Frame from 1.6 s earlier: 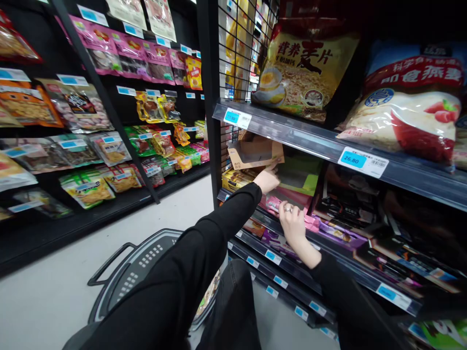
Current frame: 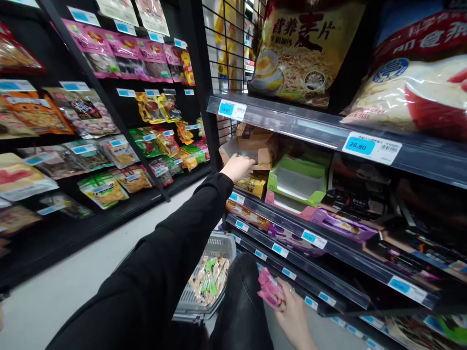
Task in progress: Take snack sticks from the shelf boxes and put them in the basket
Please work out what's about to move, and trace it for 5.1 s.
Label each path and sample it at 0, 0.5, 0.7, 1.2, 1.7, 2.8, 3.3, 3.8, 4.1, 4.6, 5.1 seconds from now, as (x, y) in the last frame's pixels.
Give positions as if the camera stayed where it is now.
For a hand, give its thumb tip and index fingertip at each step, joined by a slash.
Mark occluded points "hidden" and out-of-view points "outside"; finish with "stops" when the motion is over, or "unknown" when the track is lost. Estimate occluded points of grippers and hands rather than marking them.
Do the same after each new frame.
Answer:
brown cardboard display box: (247, 152) (270, 152) (297, 161) (309, 168) (302, 168) hidden hidden hidden hidden hidden hidden
bunch of pink snack sticks: (271, 290) (268, 290) (264, 294) (265, 304) (262, 302) (183, 312) (189, 325) (202, 309) (202, 307) (200, 307) (196, 315)
pink snack stick: hidden hidden hidden hidden hidden hidden (146, 335) (152, 329) (151, 330) (150, 329) (148, 325)
left hand: (251, 171)/(252, 168) (270, 171)/(269, 171) (295, 177)/(295, 178) (305, 178)/(304, 180) (302, 179)/(301, 181) (173, 301)/(185, 282) (129, 303)/(159, 276) (156, 321)/(166, 287) (153, 324)/(165, 291) (155, 321)/(164, 290) (152, 315)/(158, 292)
right hand: (281, 304)/(273, 279) (282, 305)/(272, 281) (281, 310)/(268, 285) (279, 319)/(267, 293) (278, 318)/(265, 292) (169, 335)/(183, 301) outside/(178, 328) (180, 338)/(190, 321) (179, 341)/(191, 316) (176, 341)/(186, 320) (173, 349)/(183, 320)

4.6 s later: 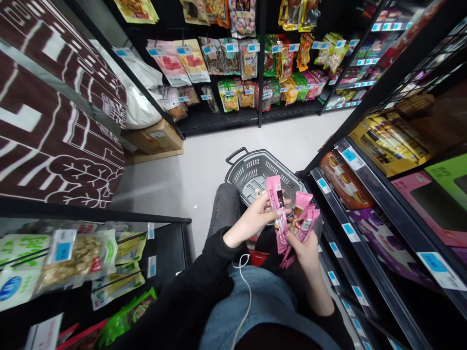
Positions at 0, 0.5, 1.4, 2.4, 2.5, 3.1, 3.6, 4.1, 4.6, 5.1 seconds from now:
bunch of pink snack sticks: (302, 223) (299, 225) (305, 218) (285, 224) (291, 221) (290, 220) (301, 221) (315, 216) (336, 218) (332, 230)
pink snack stick: (278, 212) (279, 209) (277, 202) (266, 205) (270, 205) (279, 207) (286, 211) (293, 222) (287, 225) (282, 198)
left hand: (288, 212)/(287, 193) (288, 206)/(284, 191) (291, 224)/(289, 215) (279, 235)/(281, 221) (281, 237)/(281, 221) (275, 243)/(281, 232) (278, 240)/(284, 234) (282, 252)/(281, 255) (271, 243)/(272, 241) (290, 204)/(288, 201)
right hand: (284, 230)/(287, 222) (283, 233)/(284, 219) (288, 229)/(292, 221) (278, 233)/(280, 229) (278, 231)/(281, 226) (276, 231)/(280, 225) (281, 230)/(283, 225) (292, 222)/(299, 217) (320, 213)/(325, 212) (320, 224)/(323, 222)

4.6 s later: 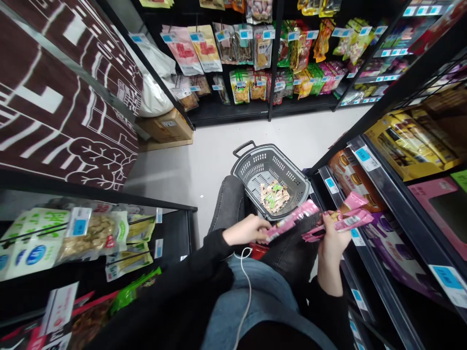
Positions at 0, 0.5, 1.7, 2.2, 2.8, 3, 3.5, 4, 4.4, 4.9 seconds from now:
bunch of pink snack sticks: (341, 220) (336, 232) (309, 231) (310, 226) (319, 228) (323, 232) (313, 239) (306, 237) (303, 239) (320, 247)
pink snack stick: (290, 222) (286, 194) hidden hidden hidden hidden hidden hidden hidden hidden
pink snack stick: hidden hidden (296, 213) (293, 208) (297, 206) (298, 208) (290, 208) (288, 209) (285, 210) (287, 220)
left hand: (271, 239)/(273, 237) (294, 201)/(293, 198) (304, 205)/(296, 200) (300, 195)/(291, 191) (303, 204)/(304, 193) (305, 204)/(303, 194) (297, 180)/(295, 179) (305, 186)/(308, 186) (305, 189)/(302, 184) (284, 180)/(295, 182)
right hand: (325, 213)/(330, 213) (324, 224)/(327, 223) (293, 229)/(292, 222) (289, 231)/(291, 223) (295, 234)/(299, 223) (297, 233)/(300, 226) (288, 236)/(288, 230) (283, 235)/(285, 229) (280, 238)/(279, 235) (294, 248)/(295, 243)

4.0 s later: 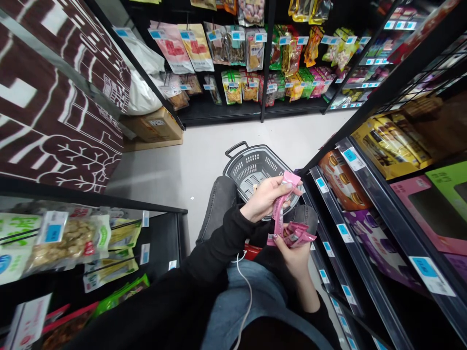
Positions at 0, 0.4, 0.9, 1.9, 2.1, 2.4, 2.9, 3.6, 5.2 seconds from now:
bunch of pink snack sticks: (298, 234) (295, 237) (312, 244) (335, 241) (327, 242) (342, 231) (316, 224) (343, 218) (328, 238)
pink snack stick: (280, 207) (278, 208) (280, 218) (285, 242) (281, 243) (293, 230) (271, 249) (285, 237) (280, 197)
left hand: (296, 184)/(300, 185) (296, 187)/(294, 182) (276, 179)/(286, 181) (260, 224)/(268, 222) (262, 239)/(272, 226) (266, 235)/(265, 230) (292, 241)/(284, 242) (268, 249)/(286, 264) unknown
right hand: (276, 234)/(277, 228) (273, 236)/(272, 234) (287, 246)/(287, 241) (313, 252)/(310, 247) (306, 250)/(306, 243) (315, 232)/(319, 230) (296, 223)/(298, 225) (316, 216)/(317, 216) (325, 227)/(321, 228)

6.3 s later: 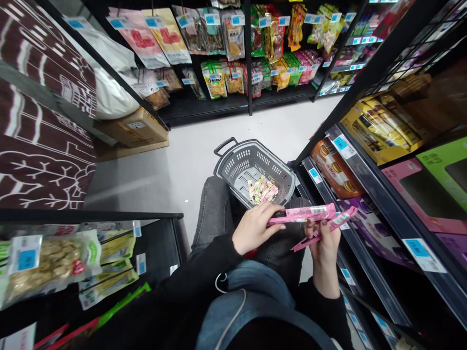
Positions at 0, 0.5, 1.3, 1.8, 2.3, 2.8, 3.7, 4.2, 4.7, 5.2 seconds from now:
bunch of pink snack sticks: (328, 227) (329, 227) (330, 228) (330, 228) (325, 224) (330, 215) (303, 216) (312, 228) (345, 209) (325, 235)
pink snack stick: (302, 215) (300, 219) (301, 220) (300, 220) (300, 223) (300, 225) (284, 233) (274, 203) stops
left hand: (285, 226)/(285, 210) (286, 229)/(285, 214) (281, 223)/(284, 215) (281, 222)/(284, 217) (288, 235)/(286, 235) (293, 248)/(287, 245) (288, 194)/(273, 206) (262, 168)/(258, 181) (261, 209)/(260, 207) unknown
right hand: (322, 220)/(319, 220) (318, 218)/(319, 224) (317, 218)/(317, 224) (317, 217)/(318, 222) (308, 217)/(315, 212) (311, 209)/(318, 199) (282, 222)/(281, 219) (292, 231)/(289, 222) (331, 201)/(329, 198) (323, 224)/(320, 221)

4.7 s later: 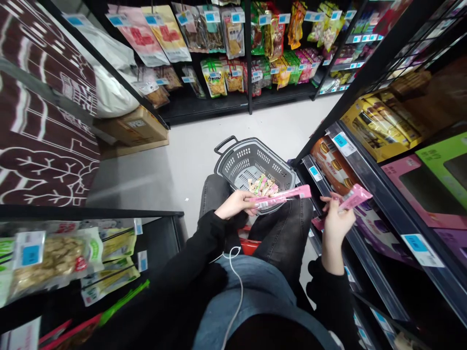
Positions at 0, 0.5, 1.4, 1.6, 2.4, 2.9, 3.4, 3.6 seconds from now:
bunch of pink snack sticks: (345, 204) (325, 231) (300, 219) (299, 220) (305, 212) (307, 210) (291, 203) (292, 204)
right hand: (331, 197)/(329, 194) (323, 220)/(320, 217) (307, 209)/(306, 208) (307, 209)/(306, 209) (308, 211)/(306, 205) (312, 204)/(307, 196) (289, 211)/(293, 201) (292, 211)/(292, 202)

